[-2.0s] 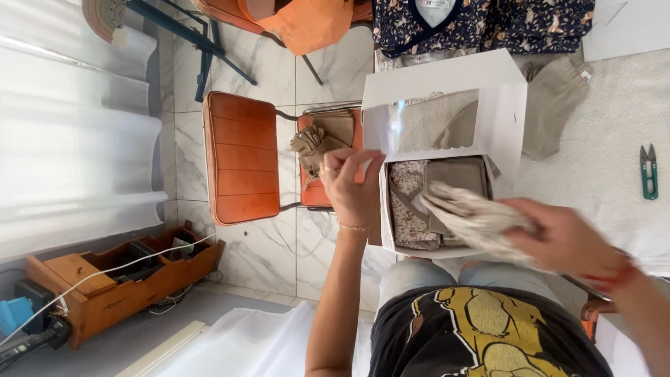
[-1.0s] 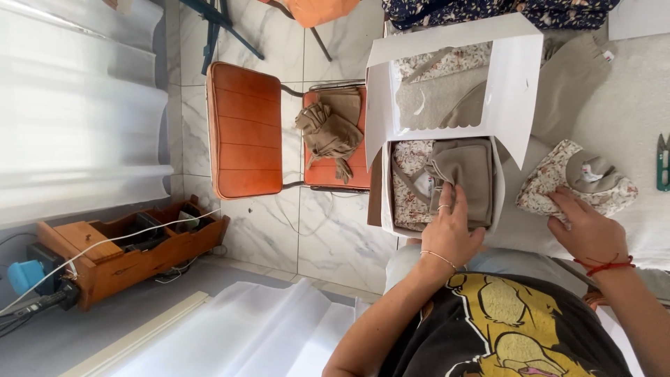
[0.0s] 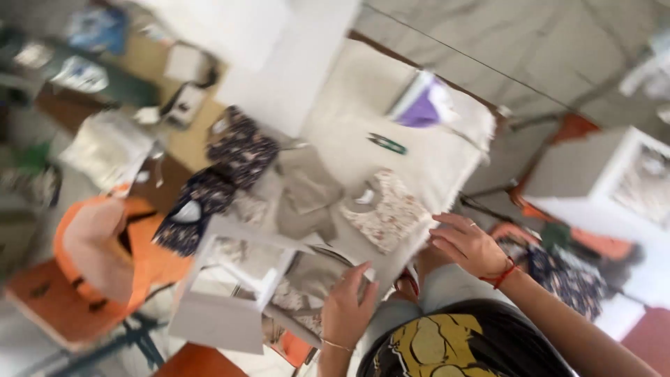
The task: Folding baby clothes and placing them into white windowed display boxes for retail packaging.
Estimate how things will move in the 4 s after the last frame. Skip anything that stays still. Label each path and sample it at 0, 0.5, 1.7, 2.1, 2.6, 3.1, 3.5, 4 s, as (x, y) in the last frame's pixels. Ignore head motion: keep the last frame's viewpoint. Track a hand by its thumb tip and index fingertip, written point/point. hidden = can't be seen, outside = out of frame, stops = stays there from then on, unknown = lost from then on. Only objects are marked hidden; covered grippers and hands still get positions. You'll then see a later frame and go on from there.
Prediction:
floral baby romper with taupe collar: (644, 180) (644, 180) (506, 244) (470, 294) (447, 280) (460, 277) (466, 277) (478, 259)
white windowed display box: (618, 178) (618, 178) (496, 245) (462, 288) (442, 282) (452, 280) (461, 280) (481, 261)
white windowed display box: hidden hidden (640, 179) (606, 186) (588, 205) (579, 217) (602, 197) (613, 188)
left hand: (373, 286)/(369, 265) (497, 304)/(506, 279) (516, 246)/(505, 233) (462, 277)/(441, 260) (424, 272)/(418, 264) (438, 274)/(432, 266) (446, 275)/(446, 265) (473, 269)/(458, 243)
right hand: (439, 246)/(431, 235) (623, 276)/(638, 271) (640, 277)/(597, 253) (596, 215)/(590, 230) (562, 242)/(553, 239) (571, 252)/(561, 247) (617, 236)/(601, 234) (582, 242)/(604, 232)

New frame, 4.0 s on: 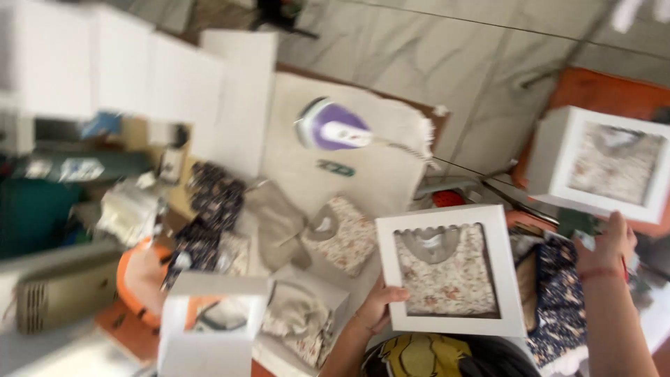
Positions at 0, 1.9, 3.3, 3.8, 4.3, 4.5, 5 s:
floral baby romper with taupe collar: (446, 270) (633, 164) (633, 164) (640, 148) (445, 220) (355, 253) (340, 257)
white windowed display box: (448, 272) (642, 161) (628, 163) (582, 187) stops
white windowed display box: (605, 164) (548, 156) (548, 156) (548, 156) (548, 156) hidden hidden
left hand: (410, 295)/(406, 263) (326, 251)/(310, 232) (330, 253)/(310, 233) (323, 256)/(316, 239) (349, 288)/(348, 269) (322, 271)/(327, 245) (325, 263)/(308, 248)
right hand: (576, 233)/(604, 216) outside outside (615, 174)/(626, 156) (535, 263)/(504, 229) (403, 276)/(368, 258) (344, 237)/(330, 211)

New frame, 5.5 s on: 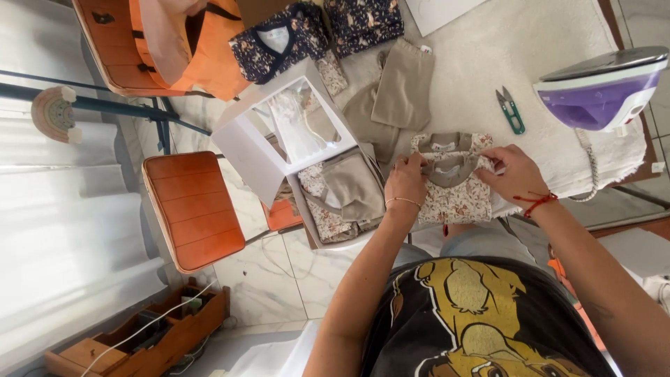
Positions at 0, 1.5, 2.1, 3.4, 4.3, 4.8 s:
floral baby romper with taupe collar: (452, 143) (457, 170) (447, 202) (452, 188) (446, 102) (446, 102)
floral baby romper with taupe collar: (455, 191) (561, 180) (569, 193) (580, 215) (469, 156) (452, 162)
left hand: (425, 178)/(423, 166) (440, 165)/(435, 154) (421, 268)/(432, 266) (480, 104)/(475, 98) (402, 126)/(422, 133) (435, 150)/(425, 142)
right hand: (477, 174)/(482, 153) (570, 195)/(576, 175) (579, 206)/(586, 182) (589, 232)/(595, 213) (468, 188)/(453, 159) (463, 154)/(481, 129)

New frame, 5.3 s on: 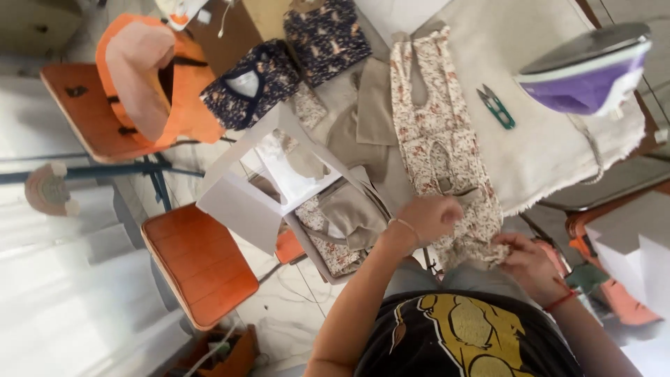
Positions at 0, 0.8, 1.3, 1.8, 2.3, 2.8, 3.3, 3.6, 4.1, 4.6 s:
floral baby romper with taupe collar: (461, 209) (451, 211) (473, 223) (462, 193) (459, 190) (456, 190) (457, 189) (460, 187) (461, 188) (475, 213)
left hand: (448, 224)/(461, 219) (461, 191)/(472, 166) (466, 190)/(475, 167) (457, 75)/(425, 50) (460, 74)/(447, 50) (441, 34)/(436, 38) (441, 27)/(436, 27) (452, 37)/(445, 25) (447, 84)/(442, 62) (489, 170)/(474, 154)
right hand: (502, 259)/(494, 244) (471, 241)/(474, 225) (506, 254)/(518, 248) (503, 256)/(511, 257) (498, 258)/(508, 258) (498, 262)/(507, 260) (499, 261)/(509, 260) (498, 258)/(507, 256) (507, 255)/(515, 251) (505, 256)/(506, 261)

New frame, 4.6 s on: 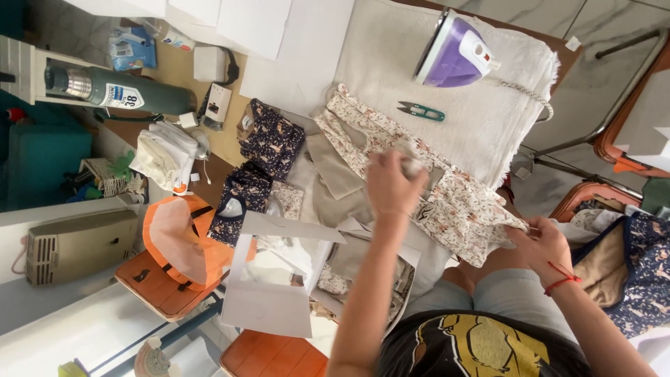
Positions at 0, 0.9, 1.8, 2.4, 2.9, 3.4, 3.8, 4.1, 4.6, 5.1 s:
floral baby romper with taupe collar: (452, 204) (420, 194) (421, 185) outside outside stops
white windowed display box: (651, 136) (651, 136) (651, 136) (651, 136) outside outside outside outside outside outside
left hand: (426, 167)/(405, 162) (391, 195)/(375, 205) (401, 190)/(403, 197) (529, 148)/(530, 157) outside outside outside outside outside outside
right hand: (507, 226)/(515, 230) (405, 160)/(415, 149) (406, 192)/(401, 180) outside outside outside outside outside outside outside

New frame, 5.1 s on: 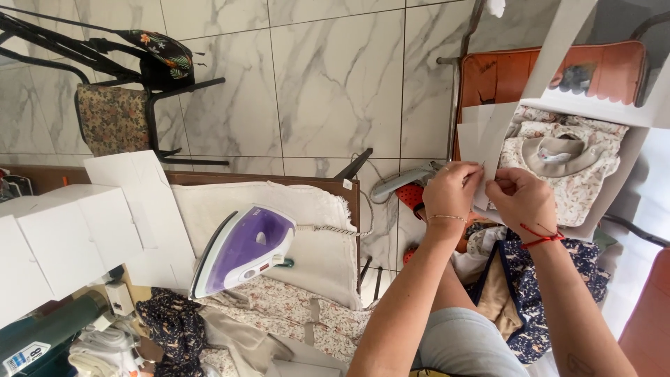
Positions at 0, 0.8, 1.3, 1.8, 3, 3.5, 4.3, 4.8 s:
floral baby romper with taupe collar: (561, 173) (561, 173) (561, 173) (561, 173) (561, 180) (552, 183) (584, 193) (579, 187)
white windowed display box: (561, 162) (557, 160) (551, 163) (557, 164) (545, 186) (542, 180) (571, 187) (568, 183)
left hand: (480, 172)/(479, 169) (484, 169)/(478, 167) (472, 157)/(466, 164) (591, 57)/(534, 13) (468, 182)/(510, 157) (508, 212)/(479, 179) (568, 195)/(517, 165) (553, 190)/(517, 163)
right hand: (491, 186)/(490, 183) (492, 169)/(502, 185) (488, 156)/(484, 163) outside (609, 245)/(663, 214) (544, 253)/(572, 229) (581, 227)/(593, 218) (542, 231)/(567, 207)

